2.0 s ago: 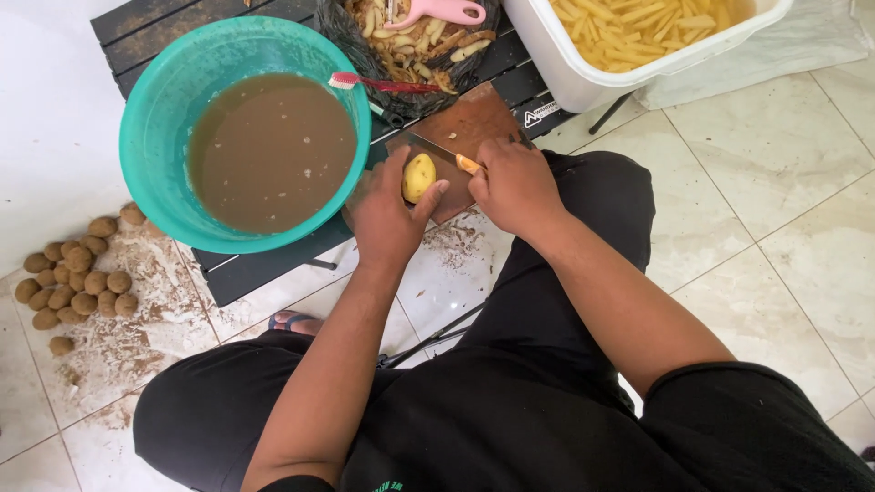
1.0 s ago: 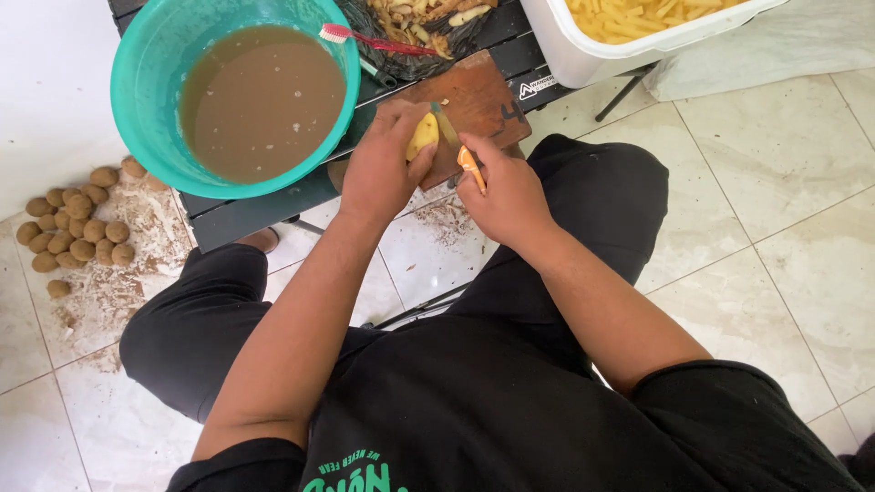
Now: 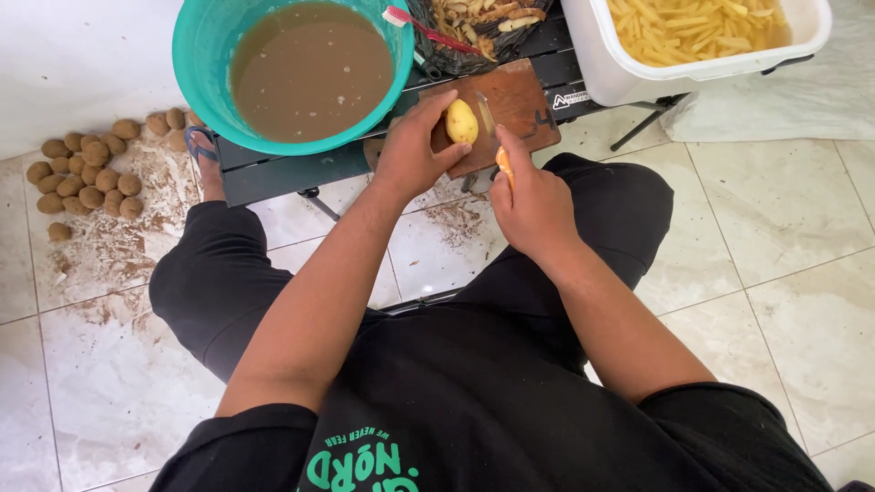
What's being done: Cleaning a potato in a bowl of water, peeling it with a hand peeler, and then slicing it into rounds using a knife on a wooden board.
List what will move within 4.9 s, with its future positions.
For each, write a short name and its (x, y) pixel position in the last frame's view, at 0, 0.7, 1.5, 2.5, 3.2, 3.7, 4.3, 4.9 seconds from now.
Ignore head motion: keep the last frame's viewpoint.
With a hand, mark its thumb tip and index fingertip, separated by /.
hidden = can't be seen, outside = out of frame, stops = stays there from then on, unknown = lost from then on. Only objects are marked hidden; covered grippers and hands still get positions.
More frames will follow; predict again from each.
orange-handled knife: (496, 144) (485, 143) (483, 144) (486, 140) (482, 145) (481, 141) (470, 139) (472, 145)
left hand: (466, 149)/(455, 93) (469, 143)/(463, 88) (470, 142)/(460, 87) (453, 128)/(456, 87) (473, 137)/(479, 96) (479, 141)/(458, 107) (471, 136)/(456, 107) (469, 137)/(455, 106)
right hand: (502, 176)/(500, 130) (489, 193)/(489, 141) (488, 182)/(488, 137) (485, 168)/(488, 122) (491, 150)/(470, 192) (491, 145)/(479, 194) (478, 142)/(472, 190) (470, 146)/(477, 184)

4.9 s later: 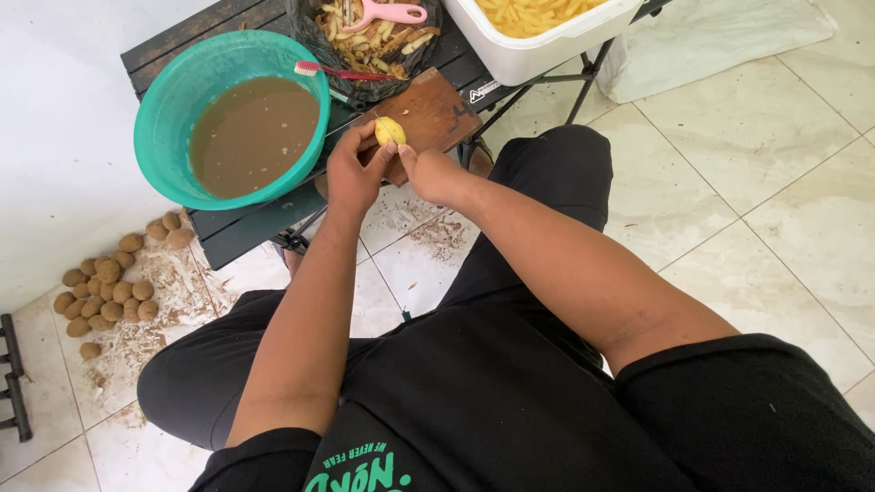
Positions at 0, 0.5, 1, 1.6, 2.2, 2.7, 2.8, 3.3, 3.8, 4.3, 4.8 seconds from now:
orange-handled knife: (399, 149) (398, 148) (400, 149) (404, 151) (404, 150) (415, 157) (415, 157) (409, 154) (407, 160) (414, 152) (424, 160)
left hand: (396, 144)/(376, 122) (395, 143)/(375, 122) (398, 143)/(378, 122) (397, 149)/(380, 113) (396, 152)/(379, 117) (395, 153)/(377, 116) (394, 154)/(377, 115) (393, 146)/(377, 110) (396, 147)/(378, 110) (402, 148)/(381, 114) (380, 162)/(362, 136)
right hand: (393, 149)/(419, 183) (394, 145)/(418, 185) (395, 147)/(415, 190) (406, 148)/(417, 192) (417, 147)/(417, 190) (430, 161)/(428, 199) (428, 164)/(427, 202) (419, 161)/(418, 200) (418, 167)/(418, 205) (431, 164)/(424, 199) (441, 167)/(429, 193)

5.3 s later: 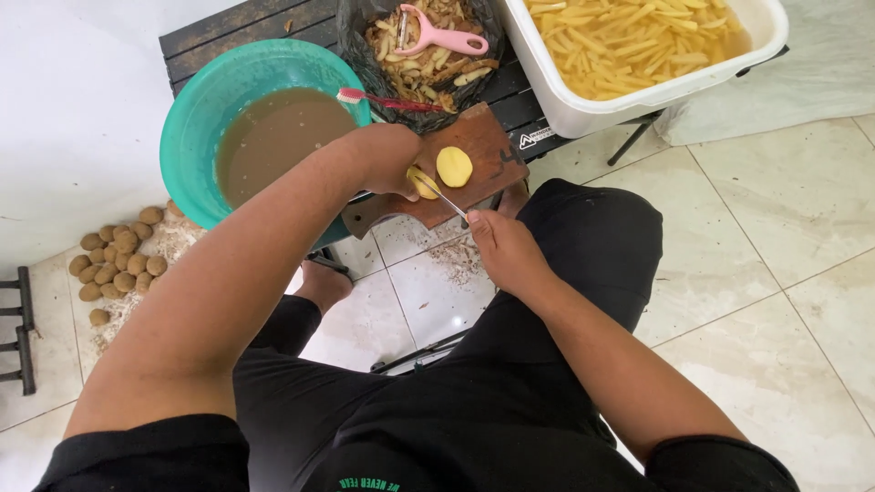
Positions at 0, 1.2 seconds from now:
left hand: (418, 197)/(424, 180) (429, 204)/(400, 181)

